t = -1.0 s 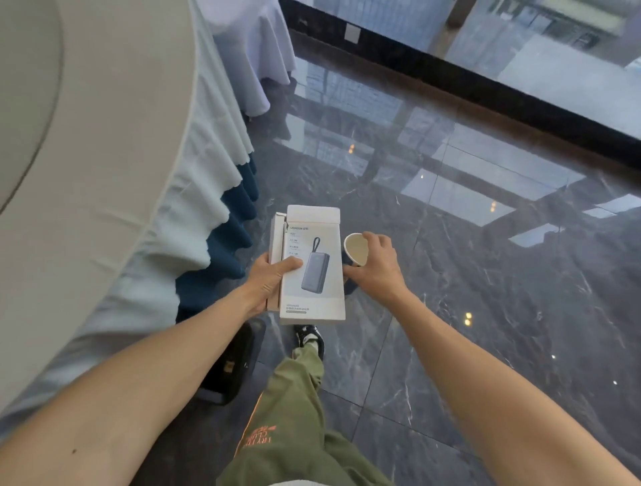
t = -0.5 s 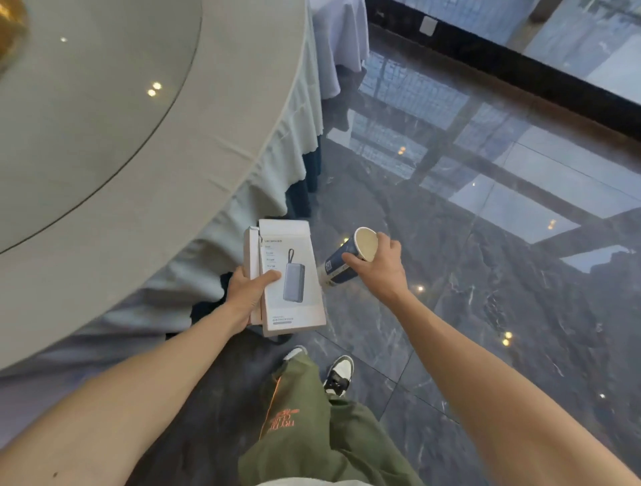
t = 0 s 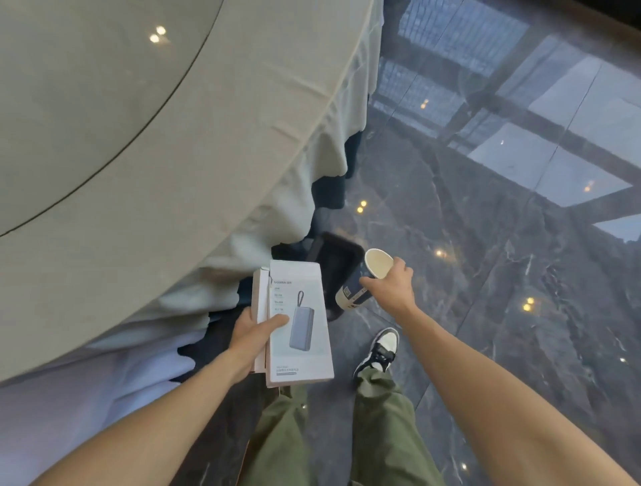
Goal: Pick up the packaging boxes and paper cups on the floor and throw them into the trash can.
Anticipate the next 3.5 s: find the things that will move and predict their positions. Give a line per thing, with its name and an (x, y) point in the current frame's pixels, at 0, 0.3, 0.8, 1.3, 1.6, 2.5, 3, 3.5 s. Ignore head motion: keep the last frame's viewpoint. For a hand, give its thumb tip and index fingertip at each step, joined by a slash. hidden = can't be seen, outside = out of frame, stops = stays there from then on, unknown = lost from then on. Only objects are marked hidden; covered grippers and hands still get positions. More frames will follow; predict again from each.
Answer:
blue paper cup: (365, 278) (337, 275) (330, 274) (346, 283) (327, 272) hidden hidden hidden
white power bank box: (298, 324) (275, 312) (271, 308) (293, 290) (285, 293) (316, 274) (308, 267) (308, 267)
white inner packaging tray: (260, 313) (251, 302) (250, 298) (271, 283) (259, 288) (281, 303) (302, 295) (329, 287)
left hand: (287, 318)/(273, 310) (271, 313)/(259, 302) (270, 310)/(257, 298) (292, 294)/(275, 286) (280, 298)/(263, 287) (277, 298)/(269, 297) (292, 286)/(291, 293) (299, 298)/(297, 300)
right hand: (363, 280)/(389, 265) (329, 278)/(358, 267) (321, 278)/(349, 264) (337, 289)/(365, 273) (321, 278)/(347, 272) (330, 286)/(342, 294) (316, 306)/(314, 308) (334, 288)/(348, 292)

